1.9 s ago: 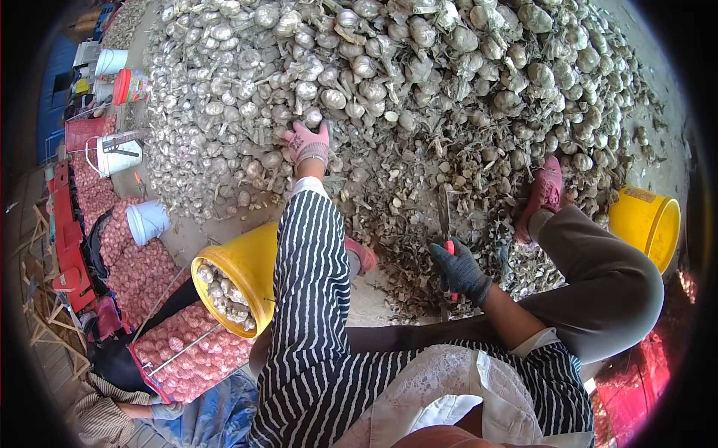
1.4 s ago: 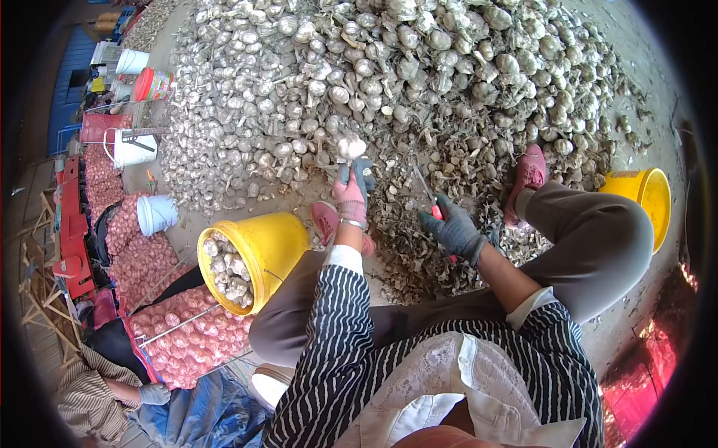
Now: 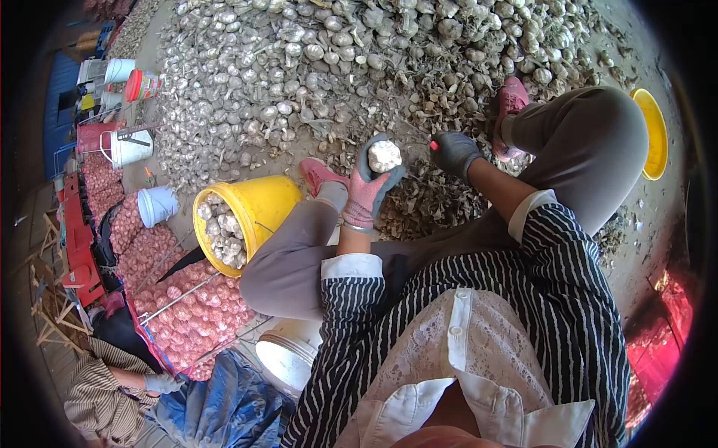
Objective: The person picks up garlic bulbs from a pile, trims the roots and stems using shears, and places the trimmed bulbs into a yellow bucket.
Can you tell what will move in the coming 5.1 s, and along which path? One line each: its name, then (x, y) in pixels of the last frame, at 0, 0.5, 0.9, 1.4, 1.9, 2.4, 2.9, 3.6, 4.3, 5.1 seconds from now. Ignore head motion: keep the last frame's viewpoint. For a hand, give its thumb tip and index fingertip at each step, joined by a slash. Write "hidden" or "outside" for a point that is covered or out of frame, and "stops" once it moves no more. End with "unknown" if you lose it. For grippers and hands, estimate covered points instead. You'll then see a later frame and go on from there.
red-handled shears: (432, 144) (420, 165) (428, 141) (415, 141) (409, 128) (423, 151) (429, 163) (427, 173) (425, 147) (419, 140)
garlic bulb: (384, 156) (371, 153) (335, 141) hidden hidden hidden hidden hidden hidden hidden
garlic bulb: hidden hidden hidden hidden (330, 108) (376, 135) (390, 150) (366, 174) (333, 178) hidden
left hand: (390, 168)/(382, 141) (374, 167)/(378, 153) (313, 133)/(325, 124) (320, 88)/(305, 73) (317, 94)/(326, 85) (387, 154)/(365, 125) (405, 164)/(383, 136) (342, 164)/(351, 143) (303, 178)/(308, 158) (299, 101)/(304, 104)
right hand: (434, 156)/(436, 149) (412, 179)/(419, 174) (410, 147)/(413, 152) (400, 147)/(405, 151) (404, 135)/(413, 111) (429, 163)/(428, 122) (440, 172)/(439, 157) (421, 185)/(428, 172) (408, 156)/(412, 163) (403, 146)/(403, 146)

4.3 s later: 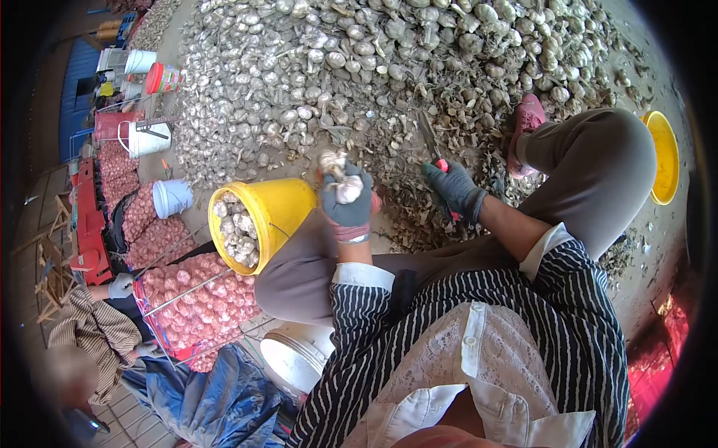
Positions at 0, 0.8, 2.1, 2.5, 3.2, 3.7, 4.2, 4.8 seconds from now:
red-handled shears: (440, 162) (434, 155) (433, 167) (445, 177) (434, 179) (445, 151) (436, 158) (433, 152)
garlic bulb: hidden hidden (389, 154) (402, 171) (388, 159) (415, 173) (330, 158) hidden
left hand: (319, 186)/(324, 167) (319, 107)/(324, 110) (404, 167)/(379, 142) (420, 180)/(402, 160) (385, 162)/(395, 154) (422, 187)/(414, 157) (311, 149)/(318, 142) (354, 122)/(332, 121)
right hand: (422, 170)/(426, 177) (418, 159)/(419, 160) (442, 176)/(440, 140) (455, 185)/(453, 173) (422, 190)/(431, 183) (422, 161)/(423, 165) (426, 162)/(434, 162) (424, 158)/(436, 148)

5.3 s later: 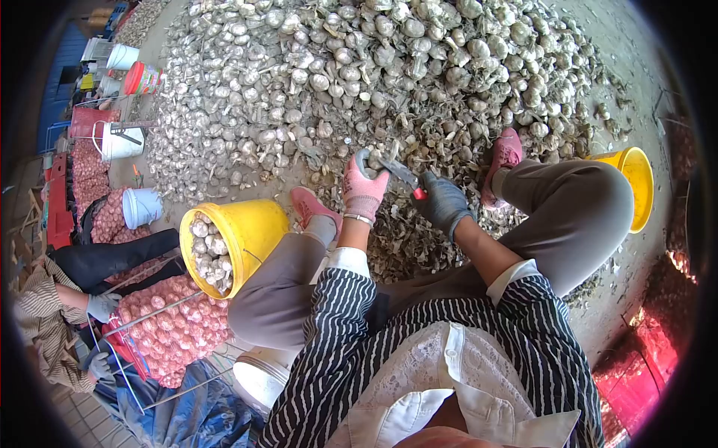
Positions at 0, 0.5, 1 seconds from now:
red-handled shears: (416, 188) (415, 213) (413, 208)
garlic bulb: (372, 160) (381, 209) (367, 186)
left hand: (384, 167)/(368, 152) (351, 180)/(388, 177) (365, 194)/(360, 179)
right hand: (418, 199)/(426, 184) (411, 225)/(416, 204) (410, 216)/(417, 186)

